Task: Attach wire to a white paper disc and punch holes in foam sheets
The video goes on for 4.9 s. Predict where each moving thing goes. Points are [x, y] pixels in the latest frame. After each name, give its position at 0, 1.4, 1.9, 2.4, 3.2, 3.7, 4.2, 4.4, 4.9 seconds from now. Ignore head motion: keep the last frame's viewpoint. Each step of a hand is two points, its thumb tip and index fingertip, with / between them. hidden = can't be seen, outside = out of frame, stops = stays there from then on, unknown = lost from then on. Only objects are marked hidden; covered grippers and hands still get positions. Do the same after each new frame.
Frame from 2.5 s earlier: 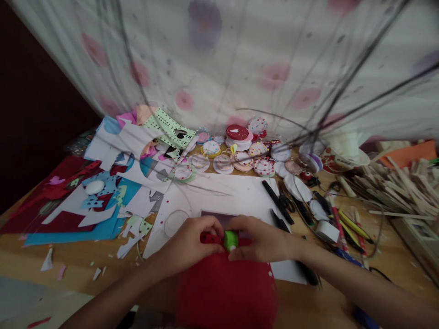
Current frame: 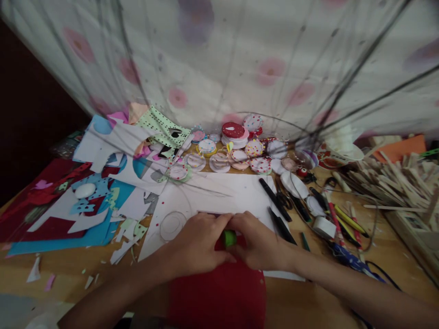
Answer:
red foam sheet: [218, 289] [212, 286] [212, 287] [209, 284] [209, 284] [230, 279] [229, 290] [230, 311] [230, 285]
small green hole punch: [229, 239] [230, 240] [230, 240] [236, 227] [233, 233] [257, 255] [243, 274] [231, 269] [207, 234]
left hand: [236, 260]/[236, 222] [228, 261]/[231, 221] [235, 264]/[233, 224] [213, 243]/[212, 253] [215, 239]/[215, 250] [212, 251]/[212, 256] [251, 298]/[243, 256] [234, 278]/[228, 249] [203, 221]/[210, 228]
right hand: [236, 249]/[227, 243] [235, 253]/[225, 243] [234, 253]/[227, 245] [235, 241]/[233, 236] [239, 247]/[228, 237] [259, 272]/[250, 243] [249, 289]/[233, 272] [234, 294]/[223, 263] [249, 258]/[241, 256]

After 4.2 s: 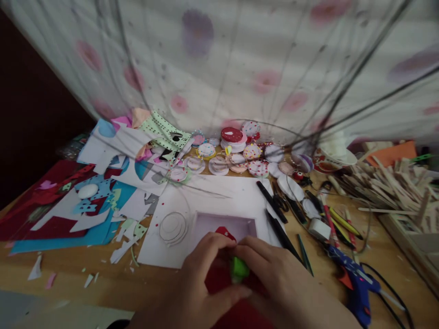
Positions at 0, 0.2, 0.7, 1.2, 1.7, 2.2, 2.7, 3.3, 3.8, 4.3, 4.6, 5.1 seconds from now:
red foam sheet: [225, 283] [225, 304] [226, 279] [225, 274] [228, 274] [230, 276] [231, 275] [233, 277] [230, 276] [230, 278] [236, 279] [237, 282]
small green hole punch: [239, 269] [227, 263] [205, 231] [208, 230] [209, 230] [210, 237] [211, 238] [214, 237] [215, 232] [218, 229] [218, 230] [218, 235]
left hand: [245, 290]/[239, 251] [229, 270]/[224, 245] [201, 219]/[208, 226] [207, 219]/[212, 230] [207, 223]/[215, 221] [215, 247]/[213, 224] [217, 250]/[213, 226] [221, 247]/[219, 229] [222, 232]/[223, 226] [228, 237]/[229, 226] [227, 237]/[223, 226] [230, 252]/[224, 231]
right hand: [244, 284]/[229, 268] [230, 289]/[220, 259] [244, 254]/[237, 253] [240, 253]/[231, 251] [243, 251]/[226, 247] [243, 248]/[218, 242] [245, 250]/[223, 241] [243, 250]/[220, 233] [239, 249]/[218, 219] [235, 252]/[217, 217] [235, 234]/[230, 228] [231, 234]/[230, 238]

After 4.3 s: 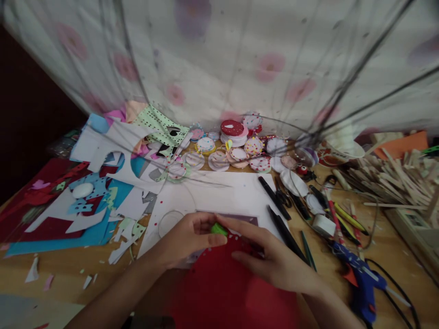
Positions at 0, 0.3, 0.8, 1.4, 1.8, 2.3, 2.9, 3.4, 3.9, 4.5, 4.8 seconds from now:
red foam sheet: [232, 285] [238, 285] [239, 288] [236, 287] [240, 288] [244, 287] [242, 284] [234, 282] [234, 280] [236, 286] [235, 285]
left hand: [230, 240]/[230, 227] [229, 241]/[224, 228] [232, 257]/[225, 232] [226, 246]/[224, 235] [223, 242]/[228, 231] [229, 246]/[227, 233] [217, 221]/[224, 220] [218, 225]/[222, 227] [221, 240]/[218, 224] [228, 256]/[225, 227] [229, 253]/[225, 229]
right hand: [237, 255]/[218, 218] [237, 236]/[232, 230] [233, 235]/[232, 240] [230, 232]/[231, 239] [221, 254]/[211, 231] [237, 249]/[238, 250] [244, 235]/[249, 252] [239, 234]/[246, 252] [238, 234]/[238, 249] [236, 237]/[233, 249] [234, 237]/[235, 252]

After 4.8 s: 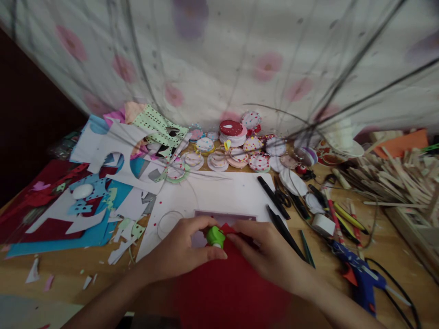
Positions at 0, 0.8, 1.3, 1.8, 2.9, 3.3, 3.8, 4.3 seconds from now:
red foam sheet: [232, 285] [234, 287] [234, 282] [250, 292] [250, 236] [226, 277] [218, 273] [214, 276]
small green hole punch: [215, 237] [219, 236] [216, 238] [205, 233] [149, 219] [158, 231] [188, 221] [190, 214]
left hand: [227, 253]/[223, 229] [222, 247]/[230, 233] [220, 252]/[227, 226] [208, 243]/[215, 226] [157, 221]/[167, 215] [165, 233]/[170, 223] [190, 225]/[194, 212] [228, 255]/[224, 222]
right hand: [232, 237]/[232, 251] [218, 256]/[214, 235] [246, 249]/[252, 260] [277, 268]/[268, 262] [279, 224]/[273, 217] [257, 250]/[259, 240] [247, 264]/[241, 246] [270, 258]/[269, 242]

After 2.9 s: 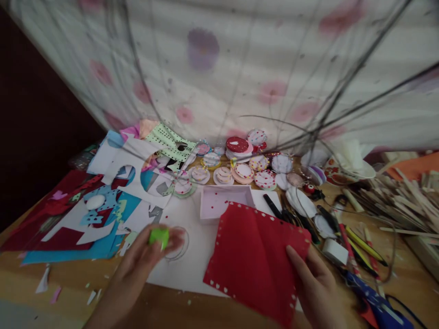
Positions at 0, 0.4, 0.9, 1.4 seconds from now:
red foam sheet: [257, 260] [231, 304] [223, 298] [219, 302]
small green hole punch: [159, 238] [166, 248] [194, 238] [197, 231]
left hand: [166, 240]/[175, 233] [172, 252]/[177, 240] [195, 243]/[201, 229] [233, 279]/[230, 242]
right hand: [287, 250]/[281, 241] [264, 276]/[267, 265] [254, 291]/[247, 270] [279, 286]/[277, 269]

